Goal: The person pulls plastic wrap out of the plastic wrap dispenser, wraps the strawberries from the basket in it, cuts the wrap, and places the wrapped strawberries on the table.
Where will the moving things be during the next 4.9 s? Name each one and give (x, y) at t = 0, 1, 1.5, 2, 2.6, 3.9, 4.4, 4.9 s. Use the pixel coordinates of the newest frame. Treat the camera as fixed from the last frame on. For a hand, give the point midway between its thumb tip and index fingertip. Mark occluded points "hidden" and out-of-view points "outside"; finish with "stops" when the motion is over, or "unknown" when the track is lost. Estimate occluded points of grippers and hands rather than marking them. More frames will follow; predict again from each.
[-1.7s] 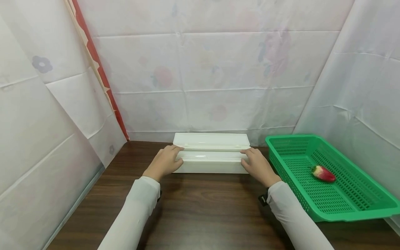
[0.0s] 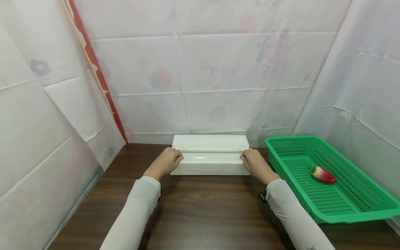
left hand: (177, 159) (177, 156) (177, 154) (176, 151) (178, 155) (176, 152) (175, 150) (174, 149)

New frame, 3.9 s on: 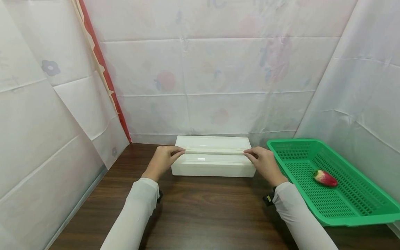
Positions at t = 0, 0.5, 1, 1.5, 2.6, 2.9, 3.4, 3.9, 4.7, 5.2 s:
clear plastic wrap sheet: (214, 156) (214, 154) (214, 153) (214, 152) (215, 151) (215, 150) (215, 150) (215, 148) stops
left hand: (179, 153) (178, 151) (177, 149) (177, 147) (175, 144) (175, 143) (175, 141) (174, 140) (174, 138) (174, 136)
right hand: (240, 155) (241, 152) (242, 150) (243, 148) (244, 145) (245, 144) (246, 143) (246, 141) (248, 139) (250, 138)

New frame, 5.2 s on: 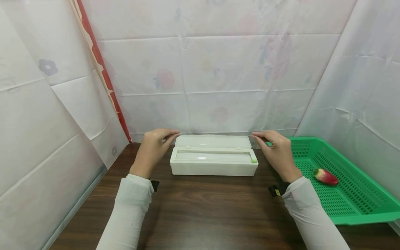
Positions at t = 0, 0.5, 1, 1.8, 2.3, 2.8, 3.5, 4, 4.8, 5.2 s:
right hand: (249, 136) (250, 135) (251, 134) (253, 132) (253, 131) (254, 131) (255, 132) (256, 132) stops

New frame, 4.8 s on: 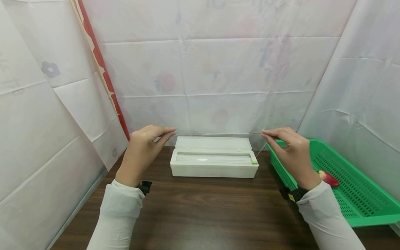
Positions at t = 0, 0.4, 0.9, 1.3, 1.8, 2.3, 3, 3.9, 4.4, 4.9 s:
clear plastic wrap sheet: (217, 145) (217, 145) (217, 145) (217, 145) (217, 145) (218, 146) (218, 147) (218, 151) (218, 154) hidden
left hand: (169, 133) (168, 133) (167, 132) (167, 132) (166, 134) (166, 138) (164, 140) (162, 145) (164, 150) unknown
right hand: (259, 135) (259, 135) (260, 134) (260, 134) (262, 136) (264, 139) (266, 139) (269, 145) (269, 153) unknown

